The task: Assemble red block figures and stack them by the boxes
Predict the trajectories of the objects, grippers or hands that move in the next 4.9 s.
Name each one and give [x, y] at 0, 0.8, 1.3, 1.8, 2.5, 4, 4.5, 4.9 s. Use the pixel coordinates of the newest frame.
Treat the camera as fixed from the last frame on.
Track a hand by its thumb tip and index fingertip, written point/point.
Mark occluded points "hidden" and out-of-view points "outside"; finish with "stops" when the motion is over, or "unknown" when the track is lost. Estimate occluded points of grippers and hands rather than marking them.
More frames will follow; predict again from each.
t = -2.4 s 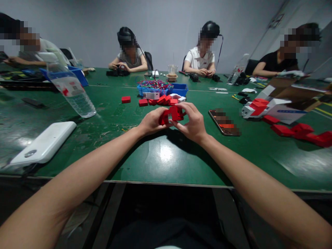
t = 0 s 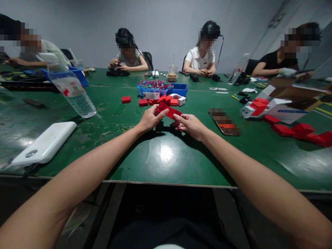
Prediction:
red block assembly: [170, 111] [173, 121] [173, 117] [181, 115] [180, 120] [172, 118] [169, 119] [173, 119]
left hand: [168, 110]/[164, 112] [176, 130]/[173, 115] [174, 122]/[168, 112] [174, 123]/[169, 113] [174, 135]/[172, 115] [172, 120]/[172, 119] [169, 119]/[171, 119] [170, 117]/[169, 120]
right hand: [172, 116]/[173, 119] [173, 116]/[173, 118] [172, 118]/[172, 127] [177, 120]/[174, 120] [176, 116]/[180, 111] [172, 119]/[173, 118] [172, 119]/[173, 119] [173, 116]/[172, 117]

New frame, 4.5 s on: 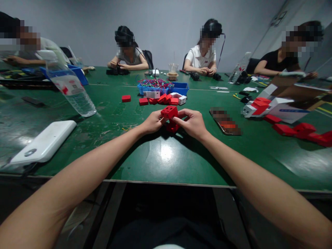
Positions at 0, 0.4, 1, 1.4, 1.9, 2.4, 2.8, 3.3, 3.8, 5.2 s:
left hand: [170, 118]/[171, 118] [171, 115]/[169, 119] [171, 116]/[169, 119] [172, 115]/[170, 121] [171, 115]/[170, 121] [171, 115]/[169, 121] [171, 115]/[168, 121] [171, 115]/[167, 121] [171, 114]/[169, 120] [151, 112]/[144, 101]

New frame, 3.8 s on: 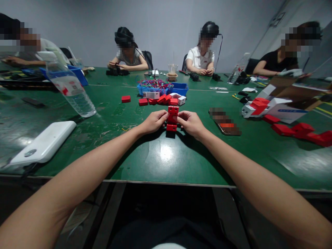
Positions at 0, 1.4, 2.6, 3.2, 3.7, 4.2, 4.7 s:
small red block: [143, 102] [143, 102] [143, 103] hidden hidden hidden [181, 118]
left hand: [171, 115]/[168, 121] [151, 112]/[144, 102] [151, 112]/[142, 106] [165, 118]/[166, 112] [174, 134]/[174, 104] [172, 131]/[174, 105] [170, 129]/[171, 105]

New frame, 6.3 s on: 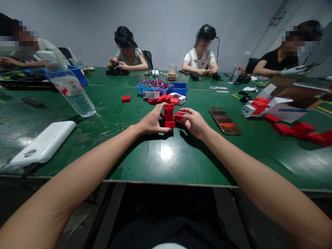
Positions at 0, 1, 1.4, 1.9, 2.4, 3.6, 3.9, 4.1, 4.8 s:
small red block: [181, 118] [182, 116] [183, 114] [184, 116] [181, 114] [182, 116] [181, 113] [182, 115] [186, 112]
right hand: [181, 120]/[181, 110] [179, 115]/[183, 108] [175, 118]/[180, 114] [178, 122]/[181, 115] [179, 121]/[176, 112] [179, 115]/[184, 108] [176, 116]/[180, 112] [177, 118]/[183, 113] [178, 112]/[181, 109]

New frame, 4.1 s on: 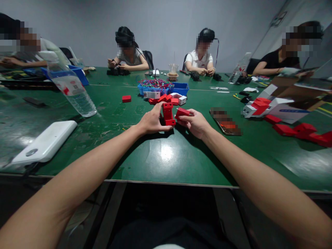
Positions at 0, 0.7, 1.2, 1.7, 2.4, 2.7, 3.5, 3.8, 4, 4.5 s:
right hand: [178, 118]/[184, 113] [178, 112]/[181, 109] [178, 111]/[182, 110] [178, 111]/[183, 111] [176, 118]/[181, 113] [177, 114]/[181, 113] [177, 116]/[178, 113] [179, 118]/[177, 108] [178, 116]/[178, 111] [176, 119]/[178, 115]

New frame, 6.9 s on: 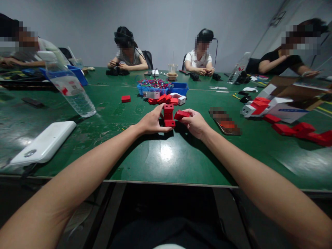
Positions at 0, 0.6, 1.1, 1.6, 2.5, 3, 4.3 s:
right hand: [179, 121]/[181, 113] [179, 118]/[180, 110] [181, 112]/[180, 109] [177, 115]/[180, 110] [185, 106]/[183, 110] [177, 116]/[184, 110] [177, 119]/[177, 111]

